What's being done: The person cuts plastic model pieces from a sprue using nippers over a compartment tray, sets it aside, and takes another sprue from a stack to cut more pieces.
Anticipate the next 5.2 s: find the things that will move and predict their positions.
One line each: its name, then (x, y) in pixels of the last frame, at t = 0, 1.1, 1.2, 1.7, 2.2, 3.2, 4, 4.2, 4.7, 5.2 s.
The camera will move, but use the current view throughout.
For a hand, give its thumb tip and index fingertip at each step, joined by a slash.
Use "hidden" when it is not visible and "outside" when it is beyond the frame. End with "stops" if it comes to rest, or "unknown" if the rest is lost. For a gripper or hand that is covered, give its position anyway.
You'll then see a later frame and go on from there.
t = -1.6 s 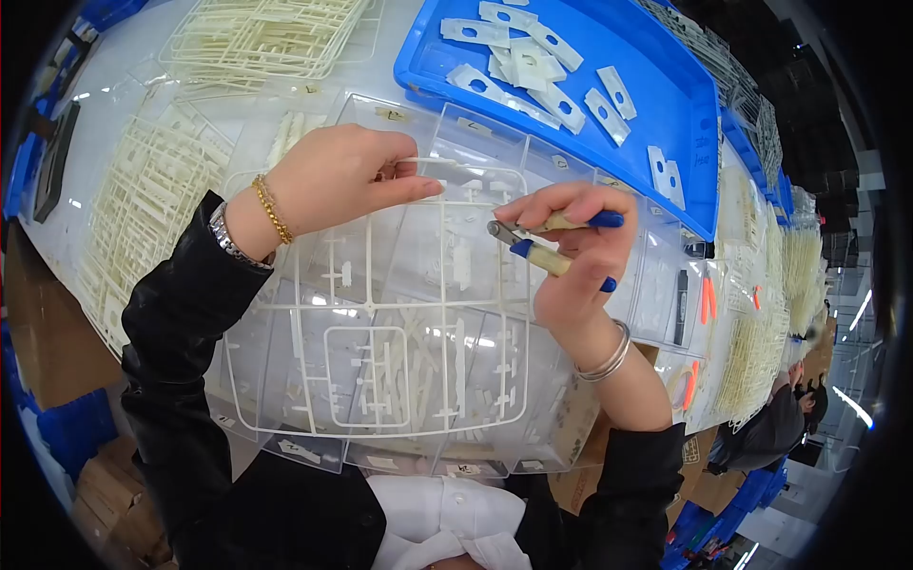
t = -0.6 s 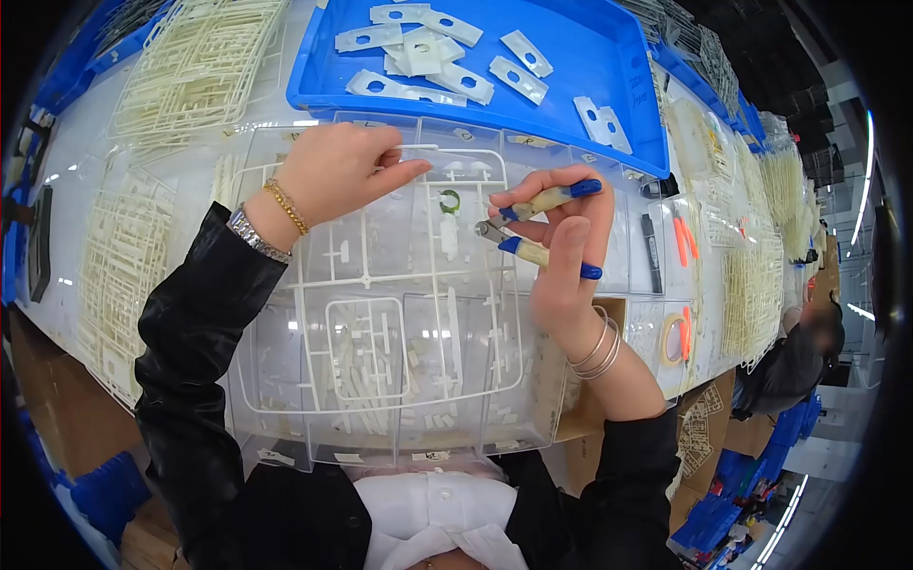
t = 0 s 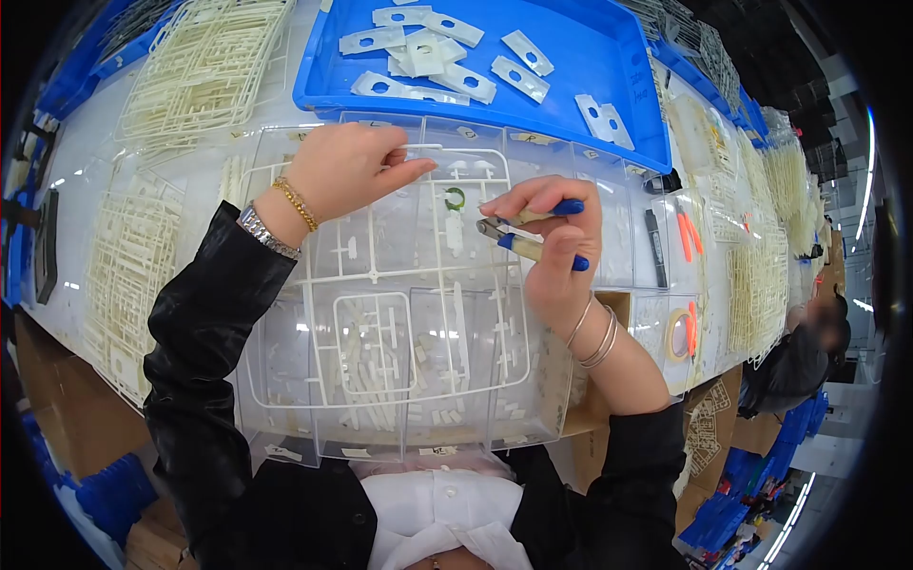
blue-handled nippers with taped grips: (531, 232) (630, 253) (628, 253) (629, 256) (737, 277) (724, 269) (770, 273) (803, 261) (686, 206) (673, 206)
white plastic sprue, partly trimmed: (379, 274) (471, 259) (469, 261) (471, 259) (535, 262) (569, 264) (635, 279) (646, 320) (645, 297) (642, 293)
left hand: (429, 167)/(380, 170) (531, 172)/(482, 165) (529, 172)/(480, 165) (530, 172)/(480, 167) (607, 166)/(542, 154) (627, 192)/(587, 179) (670, 151)/(630, 170) (638, 204)/(623, 231) (612, 258)/(606, 250) (609, 259)/(603, 252)
right hand: (559, 241)/(534, 187) (672, 277)/(643, 209) (667, 283)/(641, 211) (668, 274)/(639, 217) (814, 297)/(756, 216) (772, 278)/(732, 234) (803, 278)/(786, 256) (824, 256)/(821, 239) (666, 200)/(701, 178) (647, 209)/(694, 178)

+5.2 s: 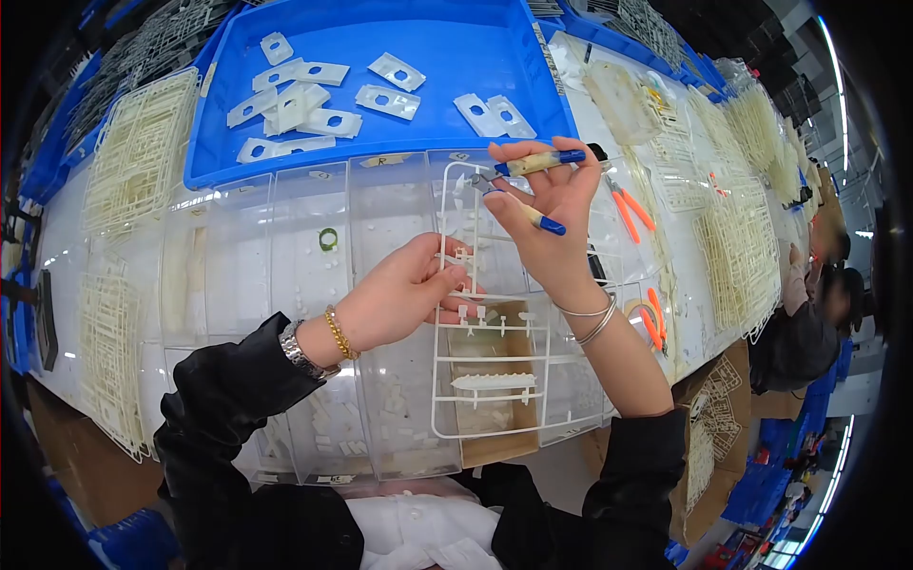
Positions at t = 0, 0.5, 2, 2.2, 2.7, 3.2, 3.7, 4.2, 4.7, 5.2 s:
blue-handled nippers with taped grips: (525, 185) (520, 186) (618, 220) (606, 225) (740, 245) (670, 325) (679, 346) (685, 382) (675, 381) (636, 381)
white plastic sprue, partly trimmed: (524, 299) (519, 298) (602, 297) (601, 298) (657, 308) (630, 381) (634, 380) (630, 392) (627, 392) (608, 399)
left hand: (461, 269)/(466, 261) (461, 268)/(463, 249) (552, 260)/(543, 203) (556, 259)/(543, 204) (616, 263)/(602, 209) (598, 348)/(604, 294) (602, 352)/(607, 298) (594, 377)/(600, 315) (588, 377)/(595, 316) (566, 373)/(572, 326)
right hand: (485, 200)/(550, 141) (486, 200)/(539, 151) (586, 233)/(640, 179) (576, 239)/(623, 188) (762, 236)/(761, 197) (662, 331)/(695, 287) (657, 363)/(704, 312) (653, 441)/(713, 356) (630, 441)/(700, 361) (587, 429)/(653, 371)

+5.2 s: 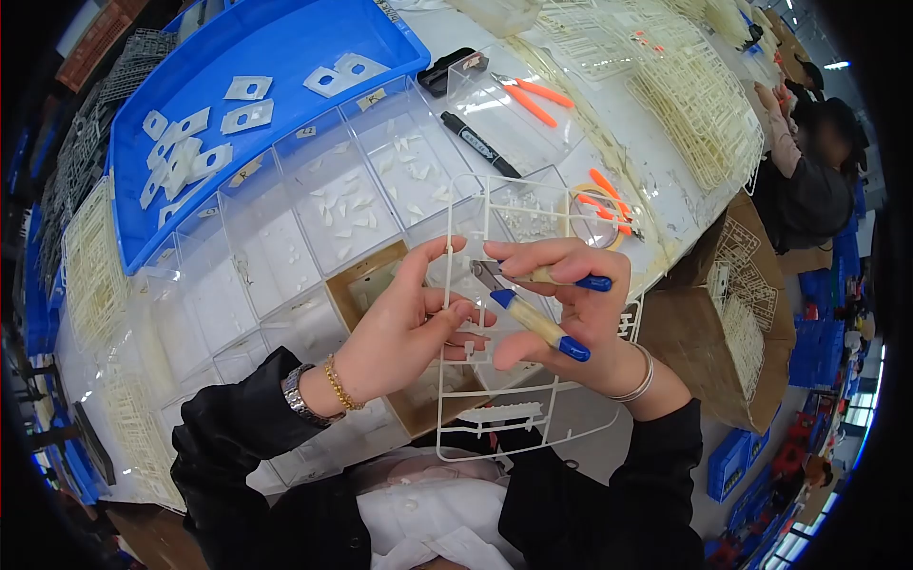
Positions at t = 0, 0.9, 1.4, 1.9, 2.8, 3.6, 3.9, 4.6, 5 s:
blue-handled nippers with taped grips: (538, 294) (527, 296) (519, 285) (562, 262) (519, 401) (389, 365) (389, 387) (357, 364) (428, 385)
white plastic sprue, partly trimmed: (539, 322) (540, 320) (542, 320) (543, 319) (347, 208) (65, 273) (81, 253) (94, 263) (94, 263)
left hand: (465, 307)/(460, 249) (464, 305)/(461, 251) (463, 305)/(459, 255) (463, 303)/(458, 253) (126, 319)/(156, 268) (47, 382)/(49, 363) (54, 332)/(62, 326) (117, 443)/(122, 451) (100, 456)/(105, 462)
right hand: (494, 372)/(554, 274) (480, 363)/(544, 265) (486, 329)/(538, 245) (587, 285)/(600, 168) (509, 362)/(491, 318) (368, 337)/(355, 250) (382, 345)/(378, 356) (341, 327)/(316, 296) (417, 365)/(399, 300)

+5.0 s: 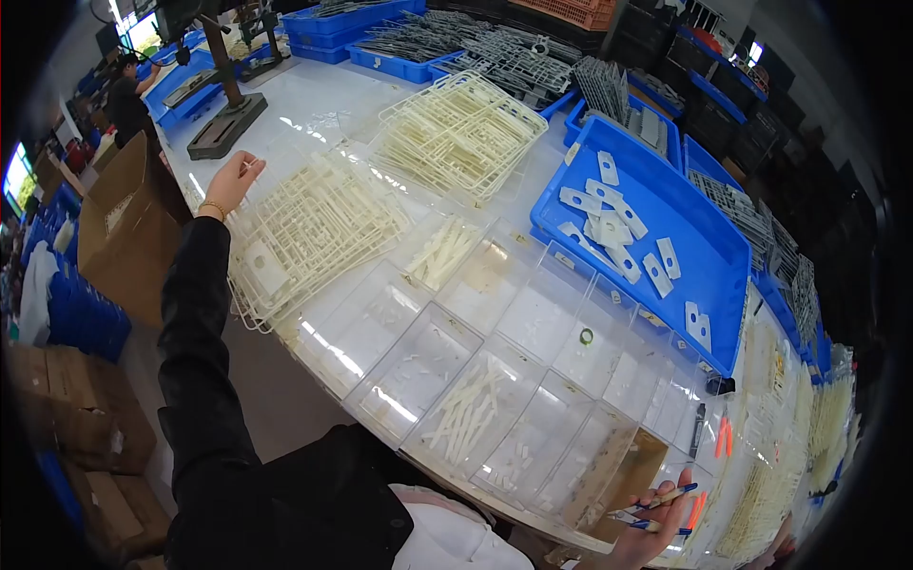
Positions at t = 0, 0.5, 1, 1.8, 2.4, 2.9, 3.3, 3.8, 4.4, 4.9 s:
blue-handled nippers with taped grips: (652, 513) (654, 520) (685, 522) (686, 531) (692, 523) (705, 524) (714, 527) (717, 536) outside (718, 562)
white plastic sprue with holed plate: (311, 234) (327, 120) (649, 433) (642, 448) (642, 444) (658, 434) (663, 433) (670, 445) (702, 414) (710, 432)
left hand: (262, 164)/(251, 169) (266, 99)/(268, 118) (647, 386)/(635, 384) (633, 442)/(638, 423) (636, 421)/(640, 410) (653, 440)/(658, 420) (652, 448)/(650, 445) (673, 468)/(661, 470) (692, 502)/(703, 471) (695, 510)/(706, 481)
right hand: (679, 503)/(678, 474) (685, 509)/(682, 488) (690, 507)/(705, 490) (684, 517)/(698, 504) (695, 508)/(708, 492) (715, 508)/(725, 493) (721, 511)/(734, 497) (722, 520)/(736, 509) outside/(737, 565) outside/(723, 559)

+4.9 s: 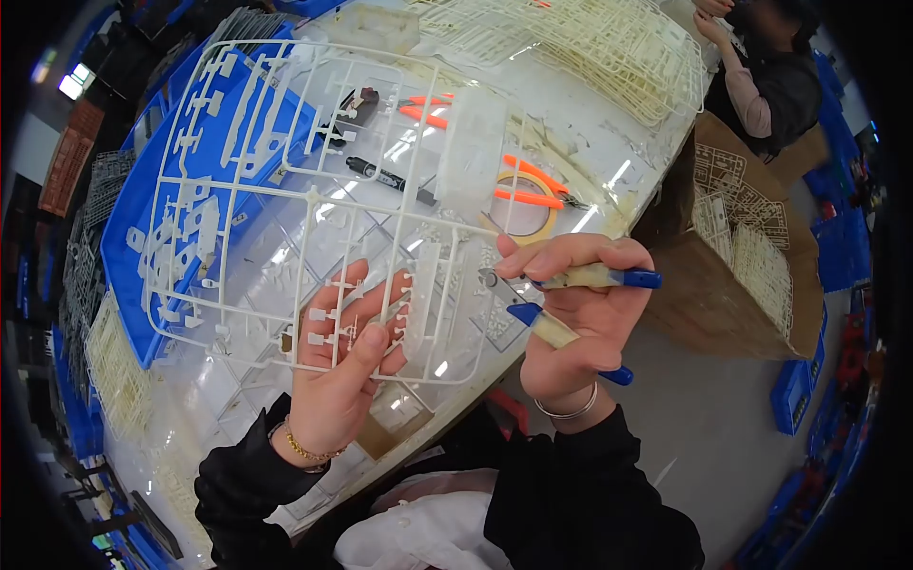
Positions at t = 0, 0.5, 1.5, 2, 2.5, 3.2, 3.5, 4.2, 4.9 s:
blue-handled nippers with taped grips: (566, 302) (589, 285) (582, 280) (575, 283) (557, 282) (567, 274) (577, 287) (559, 298) (539, 303)
white plastic sprue with holed plate: (328, 201) (365, 183) (363, 182) (360, 185) (358, 185) (347, 191) stops
left hand: (375, 328)/(356, 264) (413, 296)/(393, 240) (414, 291)/(394, 238) (413, 286)/(390, 235) (412, 285)/(396, 239) (412, 286)/(395, 238) (409, 286)/(390, 236) (406, 279)/(387, 232) (405, 277)/(388, 233)
right hand: (598, 394)/(598, 243) (640, 378)/(618, 246) (632, 372)/(610, 238) (625, 378)/(612, 245) (605, 362)/(584, 247) (659, 341)/(593, 197) (672, 390)/(615, 220) (629, 403)/(595, 254) (598, 408)/(572, 272)

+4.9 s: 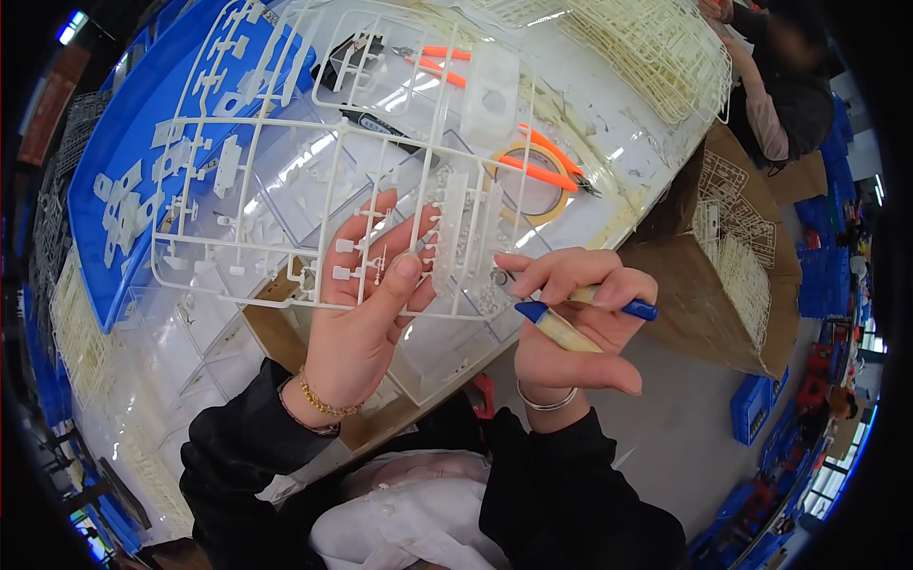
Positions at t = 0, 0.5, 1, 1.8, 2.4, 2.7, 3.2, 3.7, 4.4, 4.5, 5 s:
blue-handled nippers with taped grips: (569, 308) (577, 317) (562, 320) (656, 194) (517, 210) (533, 210) (526, 234) (516, 237) (534, 242) (526, 242) (538, 245)
white plastic sprue with holed plate: (342, 138) (339, 140) (341, 139) (538, 310) (521, 289) (521, 290) (524, 289) (521, 288) (526, 289) stops
left hand: (408, 255)/(388, 197) (404, 258)/(385, 200) (420, 271)/(388, 194) (493, 170)/(499, 187) (491, 194)/(496, 211) (498, 186)/(517, 190) (503, 177)/(514, 193) (500, 171)/(506, 197) (502, 171)/(513, 187) stops
right hand: (620, 431)/(609, 277) (644, 445)/(620, 266) (607, 448)/(594, 293) (853, 159)/(567, 10) (591, 212)/(494, 144) (616, 220)/(514, 139) (633, 317)/(529, 189) (621, 316)/(517, 186) (641, 331)/(532, 177) (628, 322)/(525, 177) (653, 325)/(534, 198)

